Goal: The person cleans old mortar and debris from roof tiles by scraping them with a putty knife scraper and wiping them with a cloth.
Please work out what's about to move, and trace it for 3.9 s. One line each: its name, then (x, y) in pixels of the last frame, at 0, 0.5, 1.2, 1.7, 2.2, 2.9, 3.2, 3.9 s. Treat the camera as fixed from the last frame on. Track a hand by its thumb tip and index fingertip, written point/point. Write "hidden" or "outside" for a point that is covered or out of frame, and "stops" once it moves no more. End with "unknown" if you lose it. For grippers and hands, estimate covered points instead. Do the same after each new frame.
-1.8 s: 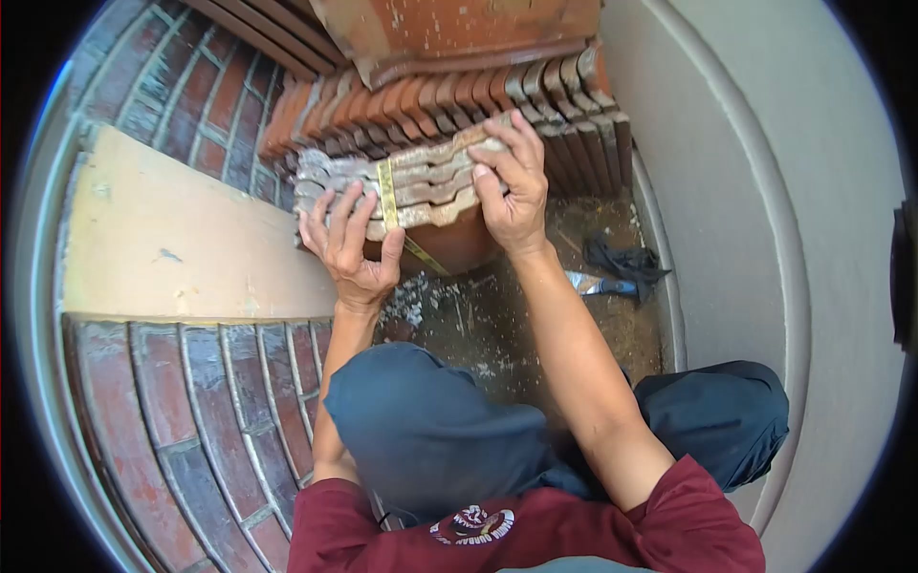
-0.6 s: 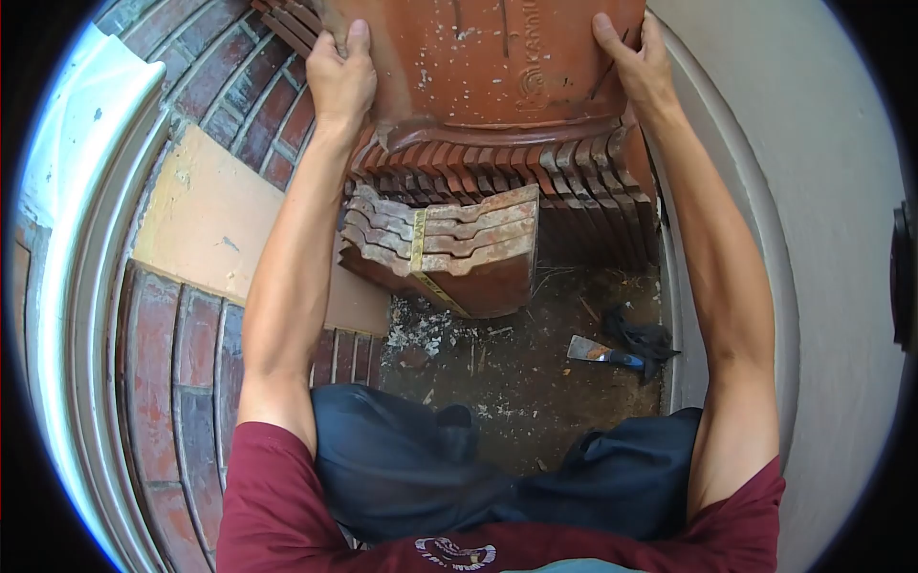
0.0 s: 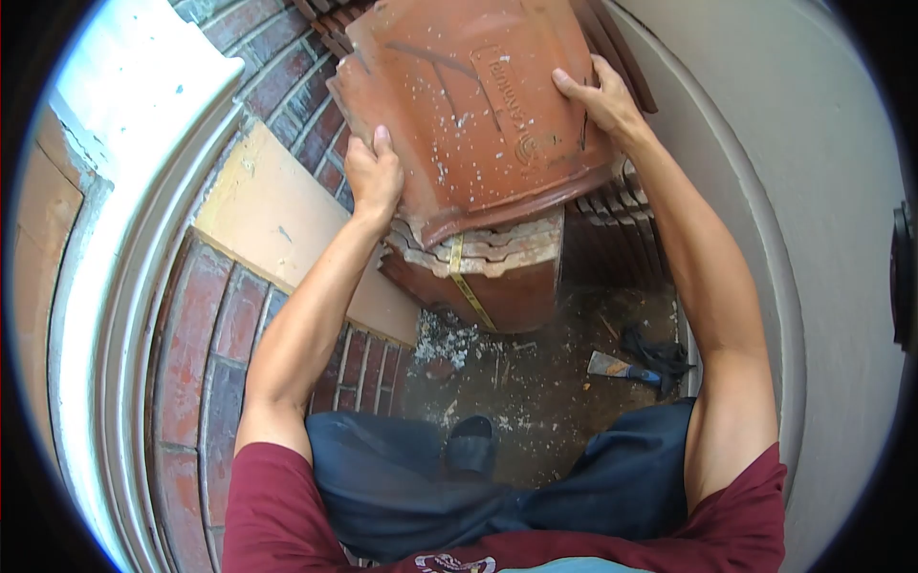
terracotta roof tile: (473, 112) (478, 102) (480, 110) (475, 114) (496, 84) (488, 111) (489, 112) (501, 103)
left hand: (380, 127)/(375, 132) (388, 127)/(385, 129) (392, 124)/(384, 131) (389, 127)/(379, 131) (397, 84)/(387, 83) (395, 102)/(391, 99) (399, 105)/(390, 106) (409, 103)/(396, 105)
right hand: (552, 78)/(575, 63) (554, 79)/(580, 66) (552, 90)/(577, 73) (549, 94)/(573, 82) (564, 77)/(599, 59) (552, 101)/(590, 91) (552, 110)/(589, 101) (552, 107)/(594, 79)

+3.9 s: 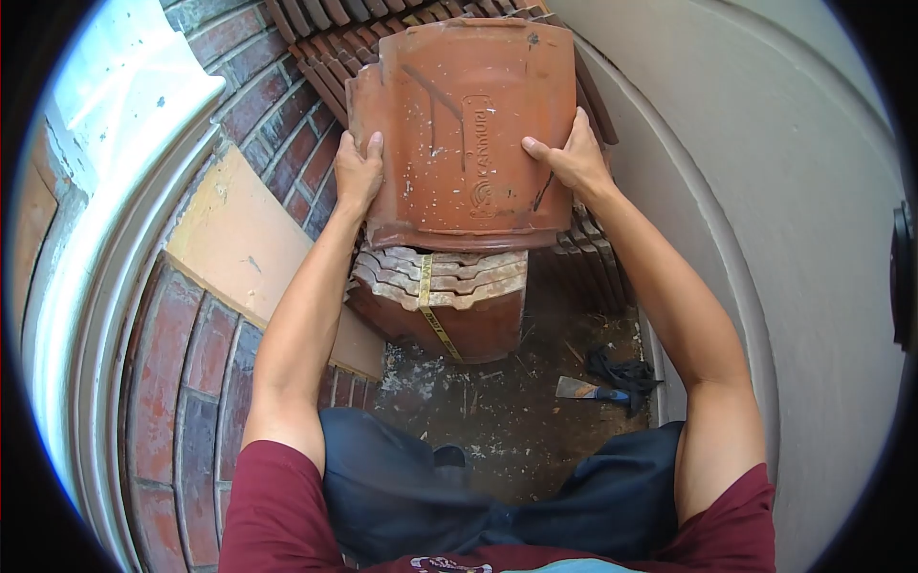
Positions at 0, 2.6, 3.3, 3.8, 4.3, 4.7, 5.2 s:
dark grey cloth with red stripes: (624, 375) (624, 375) (624, 375) (624, 375) (623, 371) (481, 346) (407, 243)
small broken tile fragment: (406, 400) hidden hidden (421, 357) stops

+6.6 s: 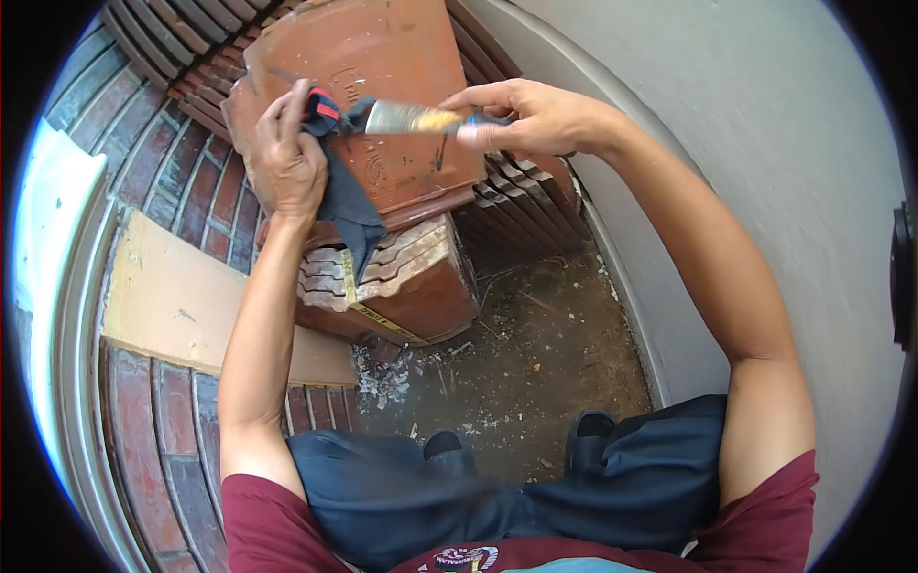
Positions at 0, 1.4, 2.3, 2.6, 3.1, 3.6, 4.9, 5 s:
dark grey cloth with red stripes: (337, 179) (349, 204) (355, 210) (356, 210) (356, 211) (357, 212) (359, 204) (360, 205)
putty knife with blue handle: (445, 122) (440, 162) (432, 121) (413, 108) (413, 96) (414, 65) (428, 45) (425, 31)
left hand: (306, 133)/(315, 100) (357, 142)/(336, 103) (360, 132)/(354, 90) (359, 133)/(353, 90) unknown
right hand: (474, 159)/(455, 124) (422, 159)/(439, 137) (411, 113)/(392, 81) (394, 108)/(372, 78) (415, 101)/(383, 65) (380, 73)/(418, 64) (394, 38)/(430, 43) (391, 26)/(427, 34)

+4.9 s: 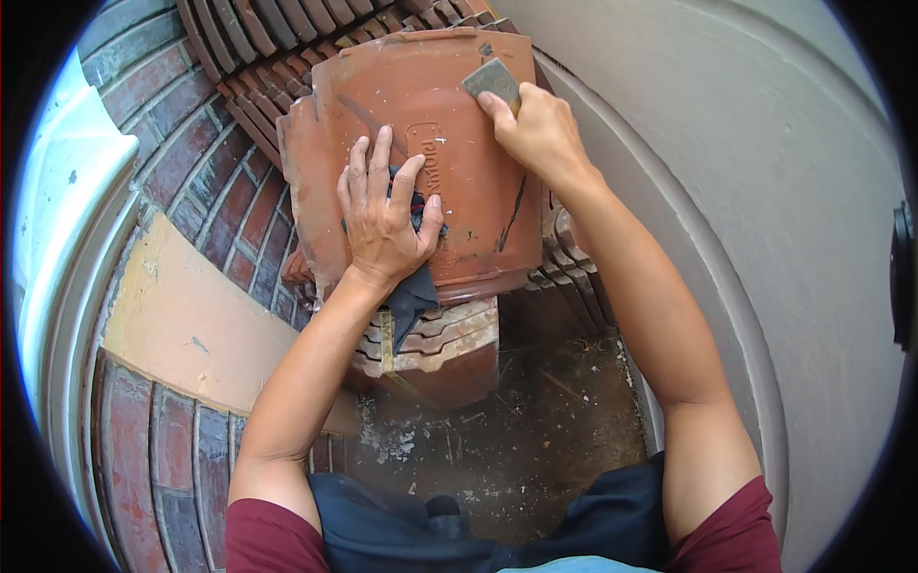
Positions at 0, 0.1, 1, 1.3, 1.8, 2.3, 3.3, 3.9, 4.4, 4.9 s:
dark grey cloth with red stripes: (416, 272) (417, 273) (404, 285) (402, 283) (399, 279) (377, 218) (369, 179) (359, 214) (317, 122) (482, 131)
putty knife with blue handle: (516, 117) (516, 101) (515, 142) (505, 146) (508, 194) (508, 192) (586, 152) (589, 163) stops
left hand: (428, 200)/(417, 157) (427, 200)/(417, 157) (431, 199)/(418, 158) (422, 196)/(408, 157) (404, 199)/(398, 160) (367, 156)/(341, 122) (328, 120)/(328, 88) (330, 130)/(325, 110) (391, 58)/(383, 54) (546, 153)/(545, 147)
right hand: (485, 101)/(514, 114) (483, 87)/(513, 103) (478, 123)/(510, 136) (475, 136)/(501, 144) (482, 198)/(511, 195) (486, 195)/(515, 194) (562, 134)/(586, 151) (566, 153)/(589, 167) (569, 153)/(587, 168) (573, 153)/(586, 167)

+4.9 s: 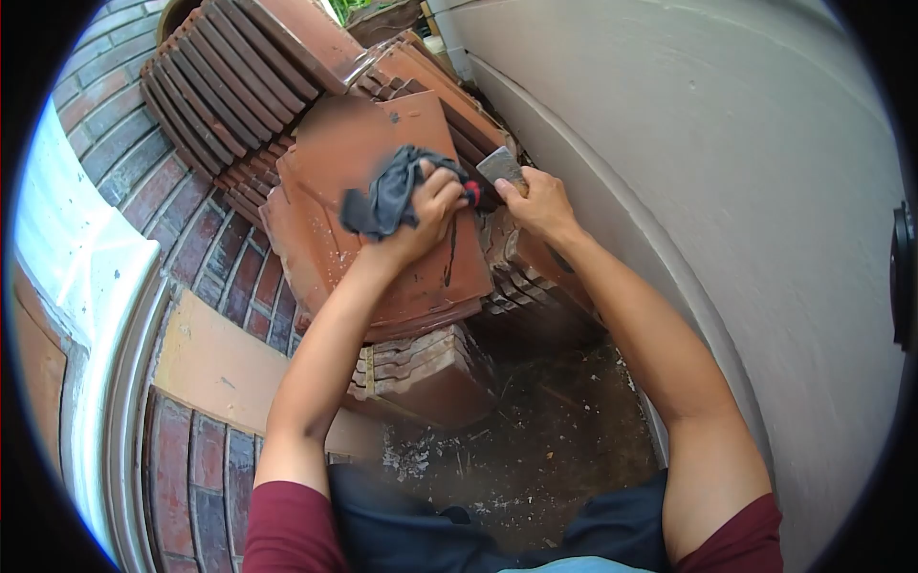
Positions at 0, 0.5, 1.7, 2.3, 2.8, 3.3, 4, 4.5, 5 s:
dark grey cloth with red stripes: (394, 193) (290, 242) (303, 217) (323, 257) (323, 254) (333, 302) (343, 261) (343, 255) (357, 192)
putty knife with blue handle: (519, 191) (521, 192) (519, 195) (516, 193) (514, 197) (511, 202) (515, 201) (500, 205) (506, 204)
left hand: (456, 196)/(451, 191) (323, 186)/(316, 198) (320, 180)/(311, 167) (300, 149)/(298, 138) (282, 155)/(280, 151) (322, 211)/(316, 202) (317, 142)/(313, 131) (338, 148)/(337, 135) (432, 145)/(431, 138)
right hand: (498, 183)/(519, 191) (497, 182)/(517, 193) (492, 183)/(513, 190) (490, 179)/(512, 189) (490, 187)/(515, 195) (487, 191)/(512, 200) (491, 194)/(518, 203) (476, 201)/(499, 206) (483, 194)/(503, 206)

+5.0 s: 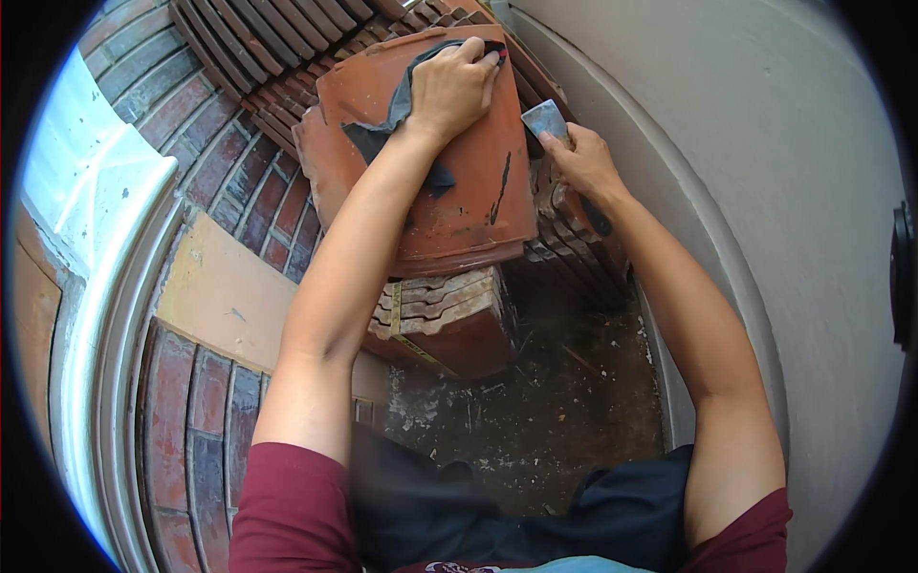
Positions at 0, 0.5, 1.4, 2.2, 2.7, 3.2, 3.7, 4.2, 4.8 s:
dark grey cloth with red stripes: (409, 115) (453, 138) (421, 165) (424, 169) (426, 169) (442, 123) (426, 192) (379, 206) (371, 192)
putty knife with blue handle: (562, 150) (597, 154) (566, 200) (556, 189) (555, 198) (575, 182) (574, 176) (560, 176) (577, 175)
left hand: (497, 77)/(496, 70) (515, 49)/(514, 39) (441, 167)/(438, 128) (458, 183)/(443, 136) (460, 183)/(446, 135) (482, 132)/(469, 84) (476, 201)/(461, 153) (413, 184)/(359, 156) (408, 169)/(360, 138)
right hand: (541, 136)/(558, 152) (574, 120)/(584, 143) (543, 174)/(557, 184) (533, 163)/(552, 172) (530, 168)/(549, 179) (552, 144)/(564, 160) (549, 138)/(566, 156) (532, 147)/(553, 163) (548, 142)/(567, 160)

